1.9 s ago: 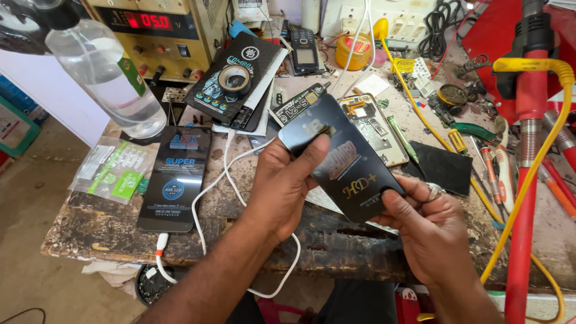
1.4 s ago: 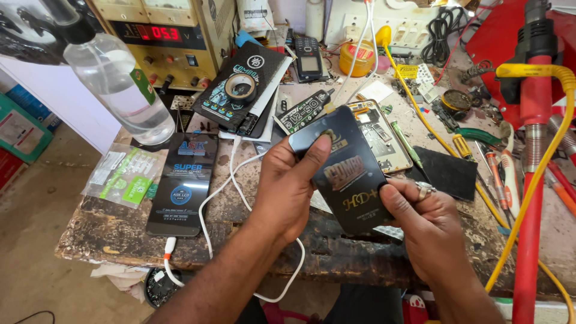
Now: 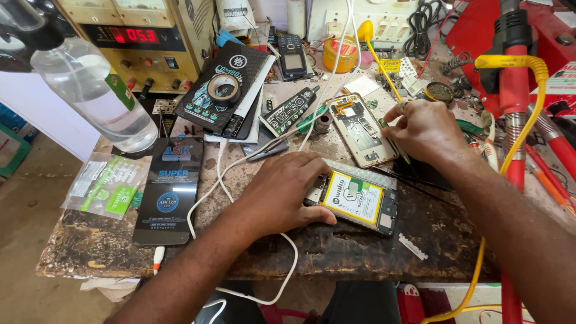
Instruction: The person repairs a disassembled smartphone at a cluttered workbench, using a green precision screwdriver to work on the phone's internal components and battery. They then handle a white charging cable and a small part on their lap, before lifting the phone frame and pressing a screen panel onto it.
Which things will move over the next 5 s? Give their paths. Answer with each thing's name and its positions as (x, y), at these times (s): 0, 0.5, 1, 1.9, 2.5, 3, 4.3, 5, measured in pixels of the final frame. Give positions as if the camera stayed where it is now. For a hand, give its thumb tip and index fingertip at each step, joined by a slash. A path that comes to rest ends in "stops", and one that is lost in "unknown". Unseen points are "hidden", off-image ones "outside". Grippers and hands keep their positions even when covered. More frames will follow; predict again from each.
gold phone back housing: (362, 131) (370, 132) (380, 117) (373, 130) (323, 136) (303, 146) (310, 156) (310, 158)
left hand: (334, 226)/(325, 172) (329, 227)/(324, 169) (315, 217)/(314, 151) (311, 222)/(319, 160) (255, 80)/(296, 76) (250, 82)/(284, 80) (274, 91)/(300, 85) (274, 92)/(302, 85)
right hand: (385, 133)/(389, 122) (387, 129)/(392, 124) (409, 109)/(404, 104) (393, 125)/(392, 110) (359, 138)/(360, 129) (356, 157)/(359, 152) (352, 147)/(360, 149) (340, 146)/(350, 145)

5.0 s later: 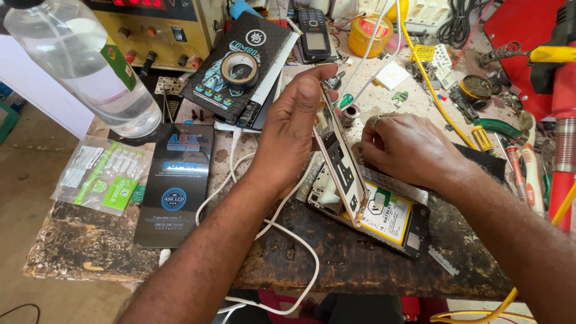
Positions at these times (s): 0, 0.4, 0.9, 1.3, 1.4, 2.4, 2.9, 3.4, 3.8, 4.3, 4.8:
gold phone back housing: (340, 159) (342, 163) (342, 167) (344, 169) stops
left hand: (308, 83)/(335, 73) (319, 87)/(340, 75) (330, 93)/(346, 73) (334, 94)/(351, 73) (334, 94)/(350, 73) (336, 94)/(351, 74) (335, 94)/(350, 77) (339, 105)/(353, 76) (343, 107)/(351, 76) (350, 118)/(353, 81) (351, 122)/(353, 82)
right hand: (366, 144)/(376, 143) (370, 131)/(363, 123) (361, 144)/(356, 134) (361, 145)/(354, 138) (358, 146)/(352, 138) (355, 149)/(354, 140) (356, 154)/(353, 144) (359, 148)/(356, 144) (358, 145)/(358, 141) (359, 146)/(363, 141) (363, 142)/(360, 144)

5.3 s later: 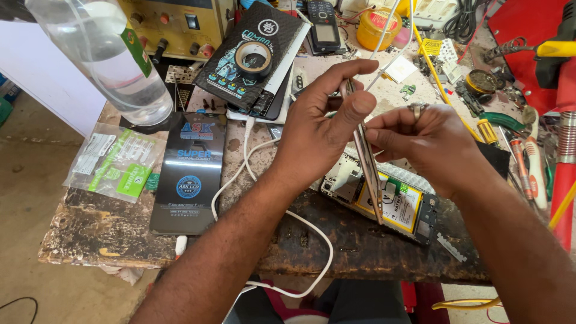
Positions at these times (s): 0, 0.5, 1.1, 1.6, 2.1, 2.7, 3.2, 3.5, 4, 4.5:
left hand: (369, 102)/(371, 71) (363, 94)/(370, 71) (361, 91)/(370, 70) (351, 84)/(367, 72) (356, 83)/(368, 70) (364, 83)/(371, 65) (360, 84)/(371, 65) (358, 81)/(369, 63) (360, 83)/(370, 62) (365, 87)/(373, 63)

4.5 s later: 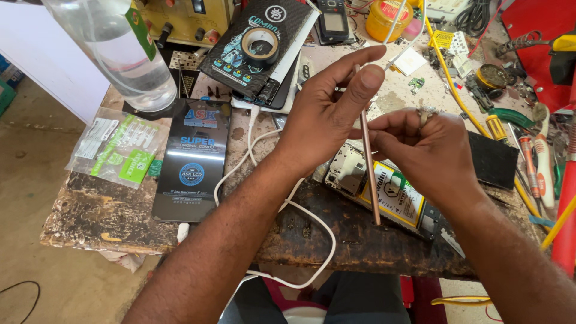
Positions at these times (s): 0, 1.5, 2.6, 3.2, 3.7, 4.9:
gold phone back housing: (367, 148) (379, 143) (411, 136) (414, 134) (424, 131) (422, 126)
left hand: (374, 76)/(382, 53) (339, 58)/(374, 53) (356, 130)/(370, 94) (357, 131)/(375, 92) (363, 127)/(387, 87) (364, 127)/(385, 86)
right hand: (375, 135)/(372, 129) (396, 124)/(397, 105) (381, 149)/(388, 133) (380, 153)/(385, 146) (378, 158)/(381, 156) (388, 152)/(386, 143)

